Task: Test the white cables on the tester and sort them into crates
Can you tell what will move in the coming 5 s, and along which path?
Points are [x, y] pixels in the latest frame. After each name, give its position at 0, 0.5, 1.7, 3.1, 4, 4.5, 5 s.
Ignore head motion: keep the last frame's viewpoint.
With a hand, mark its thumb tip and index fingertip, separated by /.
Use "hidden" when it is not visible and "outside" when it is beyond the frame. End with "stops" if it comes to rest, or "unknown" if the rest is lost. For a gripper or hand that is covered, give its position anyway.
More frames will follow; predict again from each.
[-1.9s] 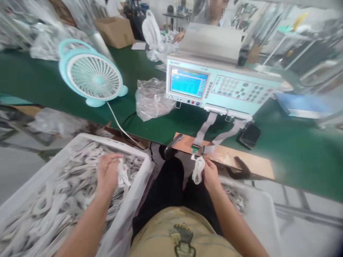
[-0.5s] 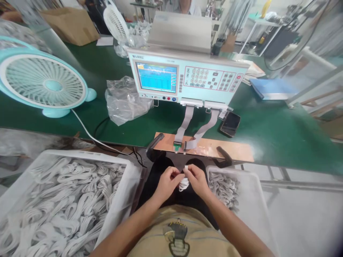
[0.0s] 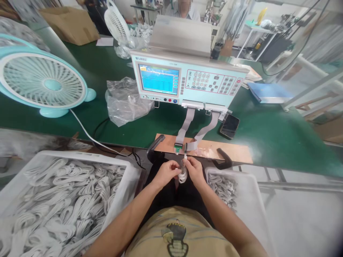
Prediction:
coiled white cable: [183, 175] [180, 172] [178, 170] [177, 168] [176, 166] [178, 166] [179, 164]
left hand: [182, 171]/[180, 169] [179, 166]/[178, 163] [177, 161]/[178, 165] [178, 158]/[177, 162] [178, 155]/[179, 159] [65, 223]/[54, 223] [25, 225]/[28, 218]

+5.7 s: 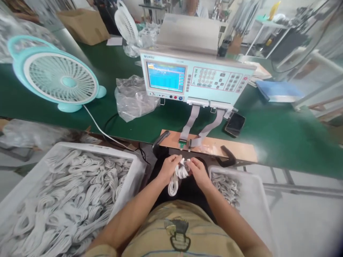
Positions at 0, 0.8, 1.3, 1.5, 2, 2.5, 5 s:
coiled white cable: [173, 185] [190, 189] [184, 181] [185, 178] [187, 167] [185, 165] [188, 162]
left hand: [181, 156]/[180, 162] [188, 180]/[188, 174] [185, 174]/[185, 173] [188, 169]/[187, 172] [186, 160]/[186, 163] [180, 157]/[181, 162] unknown
right hand: [190, 162]/[192, 168] [189, 180]/[188, 177] [190, 174]/[189, 172] [190, 168]/[187, 166] [189, 157]/[187, 158] [187, 153]/[188, 156] [191, 152]/[189, 156]

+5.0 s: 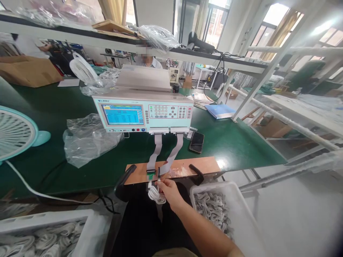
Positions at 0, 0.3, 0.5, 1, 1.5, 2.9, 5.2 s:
coiled white cable: hidden hidden [143, 218] [149, 224] [152, 213] [155, 197] hidden
right hand: [157, 182]/[156, 187] [156, 182]/[155, 186] [155, 184]/[155, 189] [185, 201]/[186, 203] [157, 207]/[158, 211] [158, 186]/[156, 189] unknown

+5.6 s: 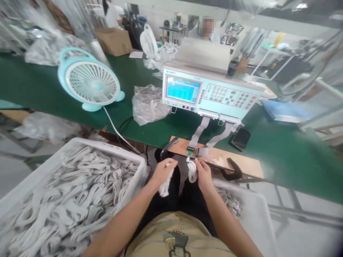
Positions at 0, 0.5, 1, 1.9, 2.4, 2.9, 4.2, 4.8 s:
coiled white cable: [192, 171] [199, 184] hidden hidden hidden hidden hidden hidden
coiled white cable: [166, 183] [182, 187] [193, 194] [187, 195] [192, 180] [194, 172] [194, 170] hidden
left hand: [175, 164]/[174, 166] [187, 165]/[185, 170] [198, 179]/[199, 177] [193, 171]/[198, 176] [193, 166]/[193, 169] [189, 169]/[190, 163] [189, 159]/[191, 163] [164, 162]/[166, 163]
right hand: [195, 160]/[194, 163] [201, 172]/[203, 177] [198, 195]/[193, 197] [188, 187]/[187, 191] [197, 170]/[193, 174] [197, 163]/[194, 165] [196, 160]/[194, 162] unknown

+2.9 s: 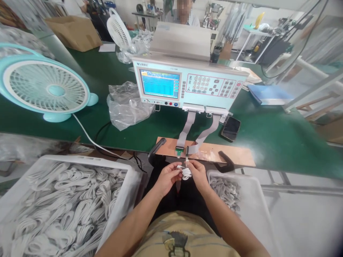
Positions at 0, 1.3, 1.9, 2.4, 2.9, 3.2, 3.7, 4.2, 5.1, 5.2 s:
coiled white cable: hidden hidden hidden [85, 244] [141, 198] [178, 184] [173, 175] [176, 173] [179, 184] [183, 194]
left hand: [180, 171]/[181, 164] [179, 160]/[182, 163] [151, 169]/[154, 169] [77, 255]/[82, 245] [131, 184]/[134, 188] [180, 162]/[179, 170] [180, 161]/[176, 168] [180, 158]/[180, 166] [182, 159]/[179, 167] [182, 163]/[179, 171]

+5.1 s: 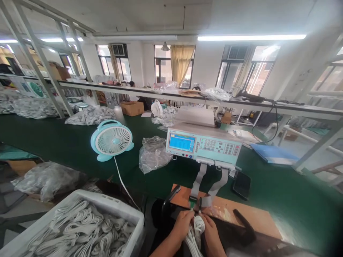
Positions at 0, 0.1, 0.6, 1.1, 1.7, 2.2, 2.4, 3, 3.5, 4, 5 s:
coiled white cable: [199, 225] [198, 232] hidden hidden hidden hidden hidden hidden hidden hidden hidden
coiled white cable: [192, 244] outside outside outside [198, 232] [198, 229] [198, 228] [197, 227] [194, 227] [197, 230] [196, 230]
coiled white cable: hidden hidden hidden hidden hidden hidden hidden hidden hidden [103, 240] [181, 239]
left hand: [195, 210]/[192, 221] [196, 214]/[192, 227] [200, 231]/[202, 254] [202, 251]/[200, 253] [197, 220]/[197, 228] [195, 218]/[194, 230] [194, 216]/[194, 226] [192, 211]/[195, 219] [194, 213]/[196, 219] [114, 232]/[111, 231] [193, 207]/[194, 217]
right hand: [198, 214]/[197, 217] [198, 218]/[198, 224] outside [204, 249]/[202, 250] [199, 217]/[199, 222] [199, 214]/[199, 219] [199, 212]/[200, 217] [199, 212]/[200, 219] [198, 212]/[198, 217] [197, 214]/[198, 215] [198, 211]/[199, 220]

